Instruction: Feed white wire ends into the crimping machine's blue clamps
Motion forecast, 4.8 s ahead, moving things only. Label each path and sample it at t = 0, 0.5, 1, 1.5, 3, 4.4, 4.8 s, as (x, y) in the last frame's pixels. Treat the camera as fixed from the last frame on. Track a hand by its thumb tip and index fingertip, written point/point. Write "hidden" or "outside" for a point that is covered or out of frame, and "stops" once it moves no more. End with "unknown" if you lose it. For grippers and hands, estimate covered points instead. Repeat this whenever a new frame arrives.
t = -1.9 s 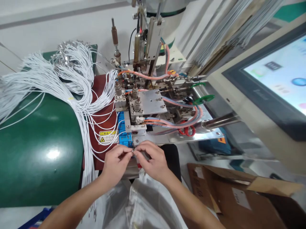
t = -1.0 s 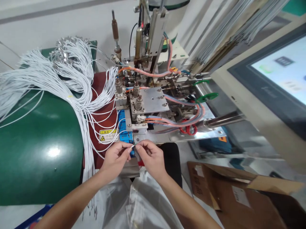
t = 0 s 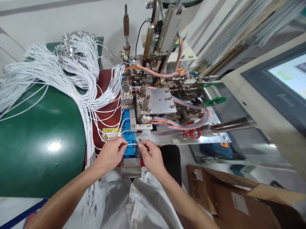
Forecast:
white wire: (131, 144) (131, 144) (129, 142) (128, 131) stops
left hand: (125, 145)/(127, 146) (125, 145)/(127, 147) (121, 151)/(127, 145) (99, 175)/(95, 181) (138, 152)/(140, 156) (135, 151)/(136, 146) (136, 151)/(136, 144)
right hand: (140, 144)/(138, 147) (139, 140)/(140, 147) (147, 136)/(144, 142) (154, 139)/(150, 149) (145, 149)/(143, 152) (143, 147)/(140, 149) (142, 148)/(141, 152)

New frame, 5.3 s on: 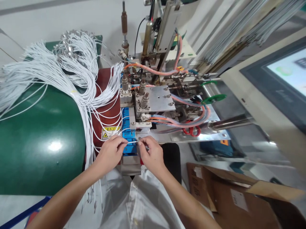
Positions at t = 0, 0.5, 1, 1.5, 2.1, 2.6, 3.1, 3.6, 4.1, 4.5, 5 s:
white wire: (131, 142) (130, 143) (130, 142) (127, 129) stops
white wire: hidden hidden hidden hidden (143, 153) (145, 149) (141, 149) (139, 147) (137, 147) (136, 147) (134, 146)
left hand: (125, 144)/(128, 145) (124, 142)/(127, 144) (122, 144)/(126, 146) (104, 178)/(105, 179) (130, 151)/(130, 149) (140, 152)/(145, 145) (139, 150)/(143, 149) (138, 150)/(140, 151) (136, 150)/(139, 151) (133, 150)/(135, 152) (133, 148)/(135, 150)
right hand: (141, 142)/(140, 145) (141, 141)/(139, 145) (139, 137)/(140, 147) (154, 137)/(151, 146) (172, 152)/(155, 149) (153, 149)/(148, 149) (147, 148)/(145, 150) (144, 147)/(143, 150) (143, 148)/(142, 151) (140, 147)/(141, 153) (139, 145)/(139, 148)

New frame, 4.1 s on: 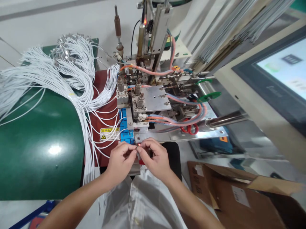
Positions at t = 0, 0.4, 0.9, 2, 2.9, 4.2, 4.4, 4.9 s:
white wire: (135, 148) (133, 148) (132, 146) (126, 143) (123, 129) stops
left hand: (134, 150)/(137, 151) (131, 150)/(133, 152) (131, 149)/(133, 150) (123, 143)/(126, 146) unknown
right hand: (141, 148)/(140, 151) (138, 147)/(139, 153) (137, 145)/(137, 148) (139, 138)/(137, 143) (151, 135)/(148, 145) (147, 143)/(143, 146) (142, 146)/(140, 148) (141, 145)/(139, 147)

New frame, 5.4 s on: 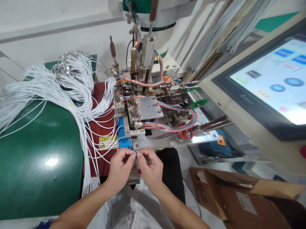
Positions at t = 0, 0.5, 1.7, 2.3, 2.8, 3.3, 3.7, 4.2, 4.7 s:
white wire: (134, 152) (131, 158) (127, 150) (126, 150) (123, 139) stops
white wire: hidden hidden hidden hidden hidden (122, 198) (141, 164) (140, 156) (137, 155)
left hand: (132, 155)/(134, 156) (131, 160)/(132, 163) (121, 152)/(124, 153) (122, 152)/(125, 153) (117, 163)/(124, 159) (112, 187)/(114, 196) (126, 166)/(131, 166) (137, 159)/(142, 157) (135, 156)/(138, 159)
right hand: (139, 153)/(138, 157) (135, 157)/(137, 162) (136, 149)/(136, 153) (135, 145)/(136, 153) (146, 140)/(145, 148) (149, 144)/(146, 155) (158, 156)/(148, 156) (146, 155)/(143, 155) (143, 155)/(141, 156)

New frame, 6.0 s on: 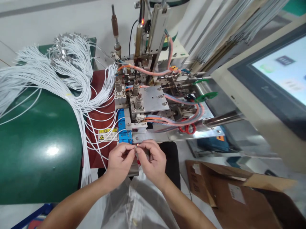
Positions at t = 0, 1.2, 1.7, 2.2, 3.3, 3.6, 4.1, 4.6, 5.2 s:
white wire: (134, 147) (131, 147) (128, 143) stops
left hand: (133, 149)/(136, 150) (135, 149)/(134, 144) (121, 146)/(124, 146) (120, 145)/(123, 145) (118, 146)/(124, 144) (118, 148)/(132, 143) (118, 148)/(132, 143) (119, 148)/(131, 142) (117, 147)/(129, 141)
right hand: (139, 148)/(138, 149) (137, 147)/(136, 151) (137, 142)/(136, 145) (137, 143)/(135, 146) (137, 137)/(139, 147) (137, 137)/(139, 147) (135, 138)/(137, 147) (135, 137)/(137, 146) (138, 135)/(138, 144)

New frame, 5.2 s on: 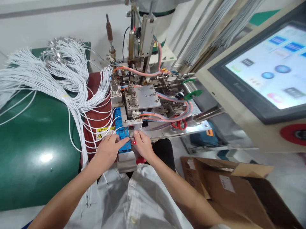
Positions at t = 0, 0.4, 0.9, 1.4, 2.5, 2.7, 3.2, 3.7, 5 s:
white wire: (124, 139) (125, 140) (120, 127) stops
white wire: hidden hidden (102, 180) (133, 145) (131, 142) (130, 141) (130, 140) (128, 142) (126, 141)
left hand: (115, 144)/(126, 138) (116, 145)/(121, 142) (102, 173)/(104, 173) (129, 147)/(130, 142) (129, 144)/(132, 148) (128, 143)/(131, 145) (127, 142)/(131, 144) (126, 143)/(130, 143) (121, 144)/(124, 140)
right hand: (134, 132)/(135, 141) (133, 133)/(136, 141) (150, 130)/(148, 140) (140, 143)/(137, 144) (135, 141)/(134, 144) (134, 140)/(135, 144) (134, 140)/(133, 141) (133, 142)/(132, 145) (134, 139)/(133, 142)

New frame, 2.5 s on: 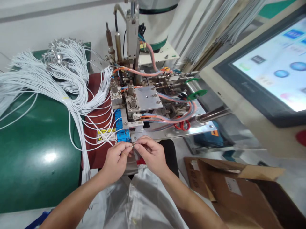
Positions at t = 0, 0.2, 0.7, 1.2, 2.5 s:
left hand: (130, 147)/(133, 151) (129, 147)/(132, 148) (128, 146)/(131, 147) (127, 147)/(130, 147) (122, 147)/(125, 143)

